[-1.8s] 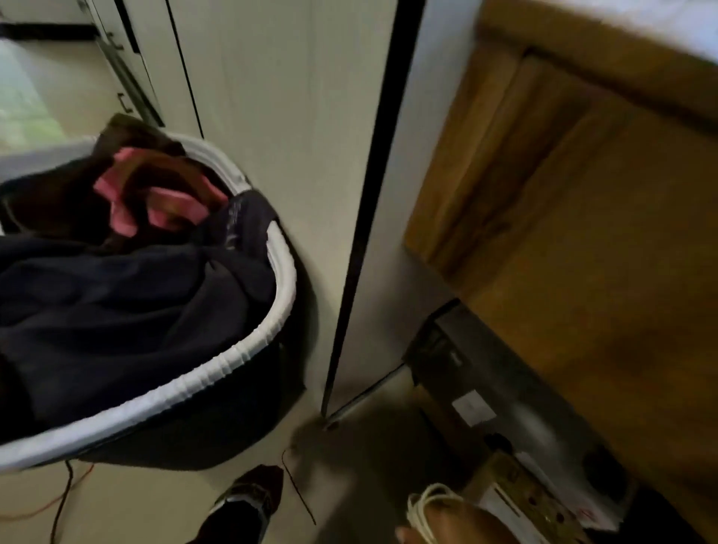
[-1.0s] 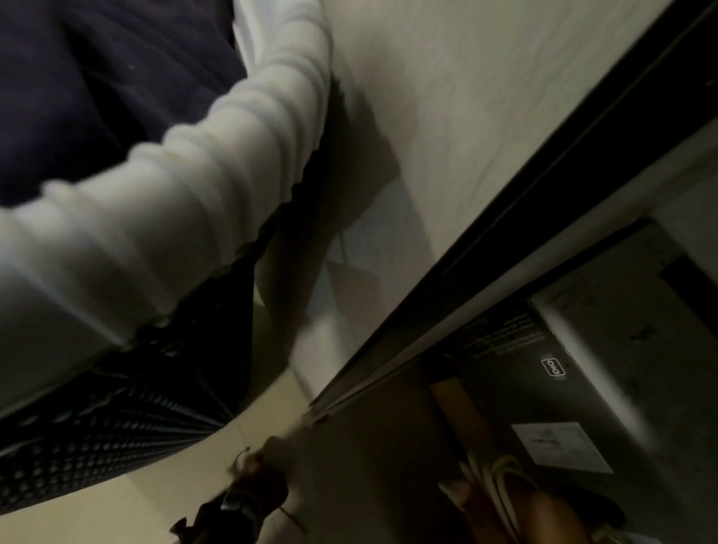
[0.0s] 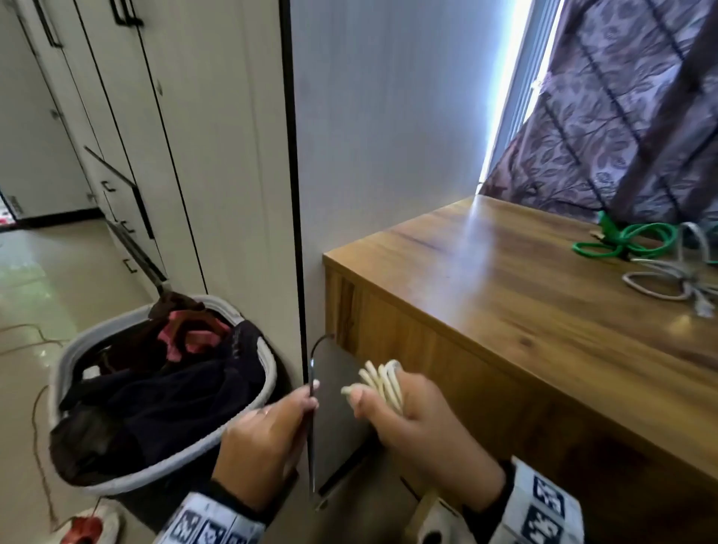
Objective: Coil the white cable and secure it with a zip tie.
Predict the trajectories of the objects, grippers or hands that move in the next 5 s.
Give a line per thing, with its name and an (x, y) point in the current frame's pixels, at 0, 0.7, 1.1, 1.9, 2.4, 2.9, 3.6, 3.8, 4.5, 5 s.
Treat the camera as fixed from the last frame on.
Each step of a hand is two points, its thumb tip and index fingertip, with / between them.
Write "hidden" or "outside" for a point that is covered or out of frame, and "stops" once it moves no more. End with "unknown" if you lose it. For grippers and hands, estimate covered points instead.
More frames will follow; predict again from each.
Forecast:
coiled white cable: (381, 385) outside outside outside outside outside outside outside outside outside
black zip tie: (311, 395) outside outside outside outside outside outside outside (702, 161) outside
left hand: (311, 413)/(323, 399) outside outside outside outside outside (695, 157)/(696, 159) (683, 151)/(683, 155) (700, 165)/(705, 165) outside
right hand: (347, 389)/(372, 419) outside outside outside outside outside outside outside outside outside

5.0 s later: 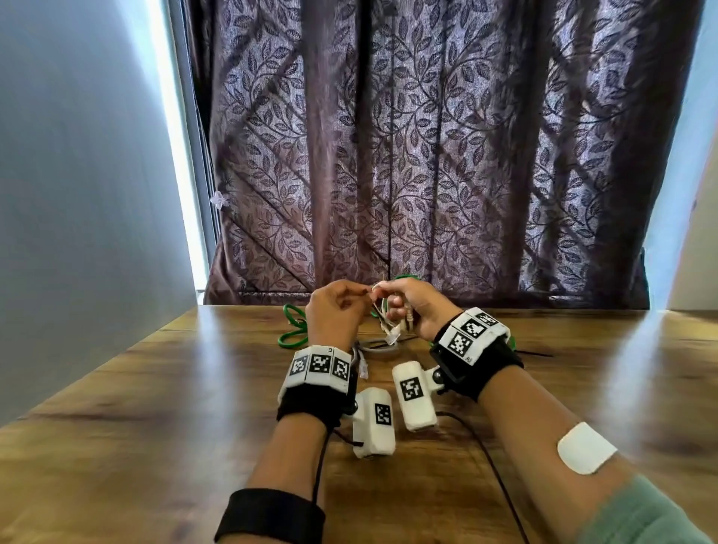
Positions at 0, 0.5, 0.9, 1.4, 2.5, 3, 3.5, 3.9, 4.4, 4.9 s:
coiled white cable: (393, 311) (388, 298) (389, 302) (385, 309) (375, 295) (342, 285) (334, 285) (327, 280) (370, 269) (392, 315)
black zip tie: (379, 313) (389, 334) (391, 332) (385, 330) hidden (402, 275) (423, 256) (418, 326) (409, 308) (400, 291)
left hand: (374, 297)/(373, 291) (371, 302)/(364, 285) (389, 306)/(383, 279) (393, 303)/(383, 267) (344, 268)/(354, 272) (311, 274)/(323, 274) (300, 276)/(309, 280) (292, 270)/(300, 272) (351, 262)/(343, 256) (398, 298)/(392, 255)
right hand: (379, 284)/(378, 292) (369, 283)/(365, 289) (388, 297)/(382, 296) (373, 295)/(372, 293) (374, 228)/(364, 281) (432, 258)/(420, 264) (455, 227)/(439, 208) (355, 267)/(353, 297) (380, 270)/(384, 274) (392, 298)/(395, 282)

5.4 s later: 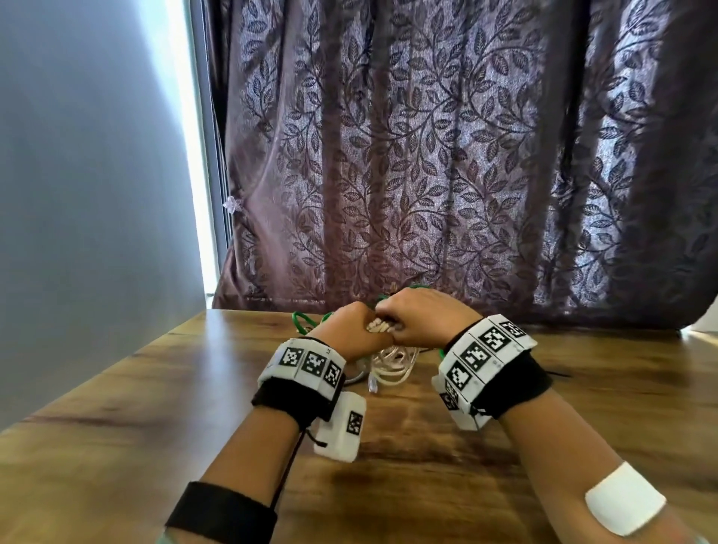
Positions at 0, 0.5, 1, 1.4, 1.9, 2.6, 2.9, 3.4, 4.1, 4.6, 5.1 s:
coiled white cable: (393, 353) (392, 330) (390, 314) (388, 318) (374, 308) (365, 303) (371, 324) (358, 324) (408, 337) (412, 354) (375, 311)
black zip tie: (402, 289) hidden hidden hidden hidden (502, 301) (476, 217) (446, 277) (416, 280) (417, 283) (354, 259)
left hand: (393, 341)/(371, 341) (387, 311)/(381, 322) (381, 297)/(369, 283) (379, 296)/(371, 294) (357, 297)/(352, 297) (348, 290)/(360, 282) (357, 288)/(383, 285) (361, 285)/(387, 286) (400, 311)/(414, 306) (411, 328)/(419, 333) (357, 294)/(366, 308)
right hand: (386, 330)/(395, 327) (374, 292)/(391, 304) (383, 273)/(393, 287) (379, 274)/(387, 284) (409, 249)/(400, 234) (524, 216)/(517, 215) (490, 217)/(481, 211) (488, 238)/(490, 228) (432, 265)/(433, 257) (448, 269)/(448, 266) (399, 258)/(419, 258)

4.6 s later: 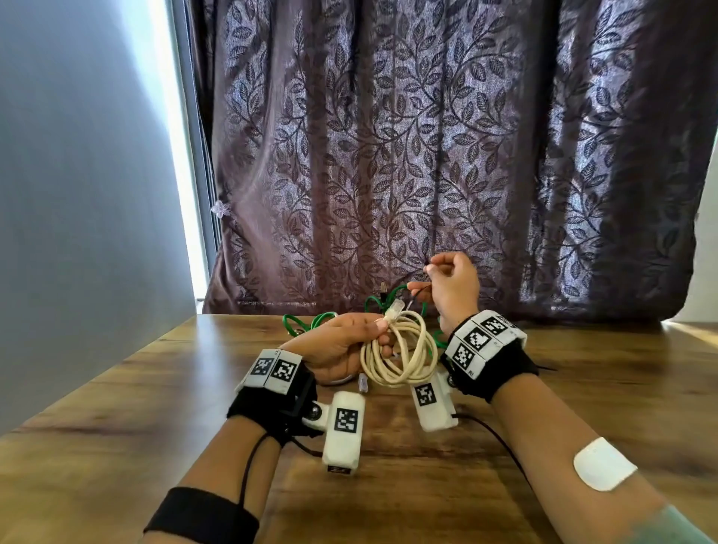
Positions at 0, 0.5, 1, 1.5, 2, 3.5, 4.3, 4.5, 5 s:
coiled white cable: (398, 348) (362, 307) (357, 297) (360, 301) (360, 291) (337, 299) (323, 300) (325, 304) (341, 320)
black zip tie: (404, 279) (340, 258) (338, 253) (337, 253) (324, 232) (339, 304) (324, 291) (320, 298) (348, 286)
left hand: (396, 322)/(405, 328) (344, 292)/(353, 305) (344, 287)/(360, 290) (351, 291)/(367, 297) (345, 284)/(362, 280) (330, 285)/(329, 292) (323, 292)/(324, 276) (317, 295)/(323, 277) (340, 290)/(343, 281)
right hand: (433, 265)/(433, 262) (384, 255)/(404, 255) (357, 300)/(358, 295) (371, 293)/(363, 298) (360, 290)/(363, 299) (348, 309)/(358, 323) (326, 307)/(325, 319) (323, 306)/(319, 318) (343, 295)/(344, 285)

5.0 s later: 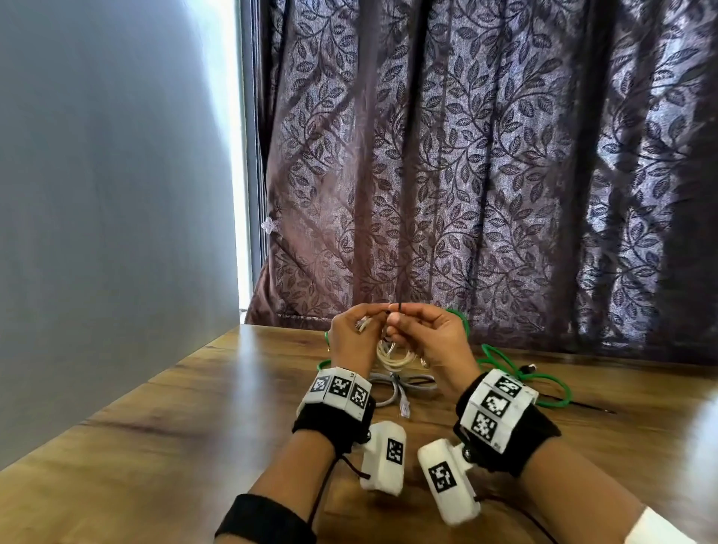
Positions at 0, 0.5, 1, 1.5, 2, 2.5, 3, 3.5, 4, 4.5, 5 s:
coiled white cable: (389, 342) (398, 339) (401, 339) (395, 332) (396, 337) (400, 338) stops
black zip tie: (398, 308) (418, 306) (424, 300) (400, 317) (404, 321) (408, 323) (411, 331) (411, 334) (409, 330) (401, 330) (403, 330)
left hand: (390, 312)/(393, 303) (395, 308)/(402, 301) (401, 307)/(408, 295) (392, 302)/(393, 297) (396, 301)/(397, 296) (402, 303)/(401, 288) (408, 306)/(408, 296) (408, 305)/(407, 293) (403, 303)/(403, 297) (394, 307)/(396, 298) (399, 309)/(401, 301)
right hand: (393, 318)/(395, 307) (401, 310)/(400, 307) (407, 305)/(406, 303) (413, 296)/(410, 305) (405, 304)/(401, 309) (408, 306)/(405, 311) (413, 304)/(411, 310) (414, 305)/(409, 308) (402, 304)/(417, 294) (399, 316)/(403, 304) (403, 318)/(406, 303)

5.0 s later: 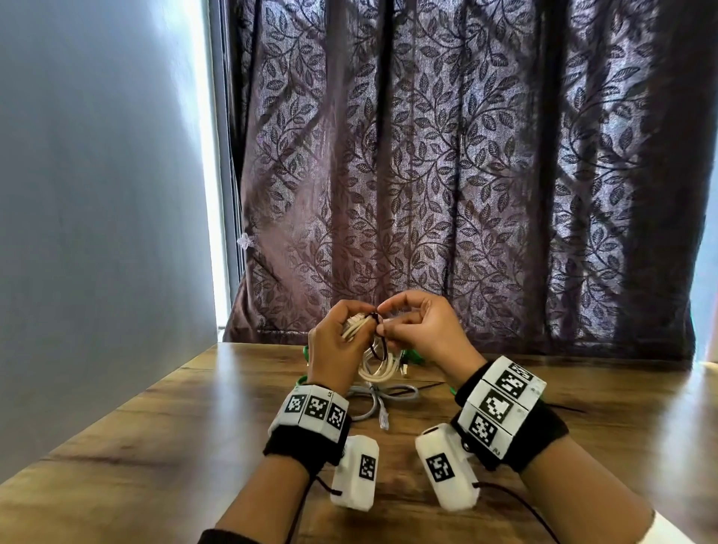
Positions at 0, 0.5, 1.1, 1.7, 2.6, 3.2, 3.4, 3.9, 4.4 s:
coiled white cable: (377, 352) (376, 358) (403, 379) (363, 340) (356, 344) (366, 358) (366, 353) (358, 337) (394, 354)
black zip tie: (378, 342) (380, 347) (424, 316) (388, 306) (386, 316) (412, 375) (423, 367) (394, 361) (376, 293)
left hand: (374, 321)/(375, 313) (380, 328)/(383, 322) (410, 342)/(414, 336) (368, 312)/(360, 304) (362, 324)/(360, 322) (381, 333)/(382, 333) (378, 330)/(377, 331) (360, 309)/(360, 311) (392, 323)/(383, 321)
right hand: (377, 330)/(380, 315) (380, 326)/(384, 323) (442, 268)/(440, 270) (389, 275)/(389, 276) (424, 238)/(382, 291) (379, 335)/(382, 327) (381, 326)/(383, 337) (360, 323)/(358, 336) (403, 264)/(411, 278)

